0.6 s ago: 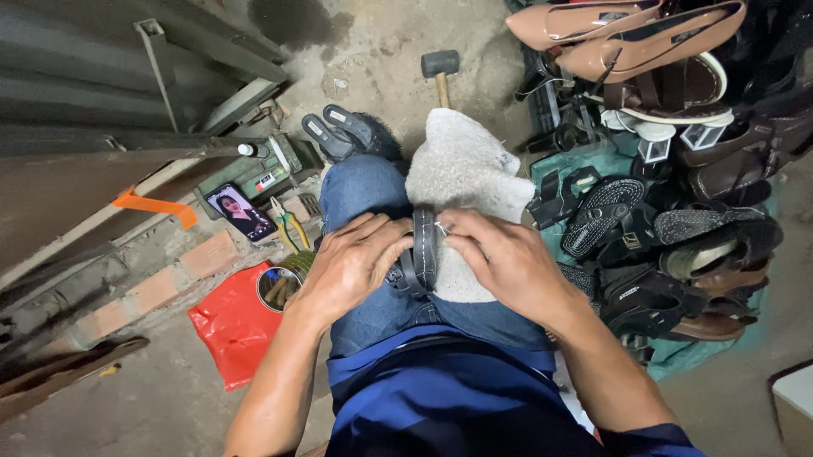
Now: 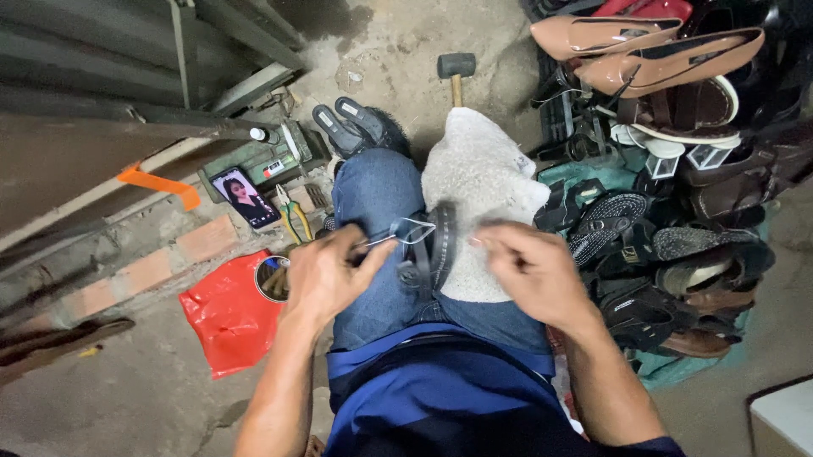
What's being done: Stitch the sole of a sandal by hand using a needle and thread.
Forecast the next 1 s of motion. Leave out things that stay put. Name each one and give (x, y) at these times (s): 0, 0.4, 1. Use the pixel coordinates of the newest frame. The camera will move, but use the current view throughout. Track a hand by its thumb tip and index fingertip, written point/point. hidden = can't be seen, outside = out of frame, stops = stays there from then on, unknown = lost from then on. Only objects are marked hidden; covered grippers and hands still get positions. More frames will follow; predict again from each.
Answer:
black sandal: (429, 251) (429, 251) (457, 240)
stitching awl needle: (370, 245) (393, 248) (443, 231)
white thread: (418, 230) (471, 229) (456, 223)
left hand: (391, 247)/(362, 259) (416, 249)/(414, 244) (448, 234)/(430, 239)
right hand: (490, 254)/(471, 242) (485, 270)/(481, 234) (461, 263)/(466, 202)

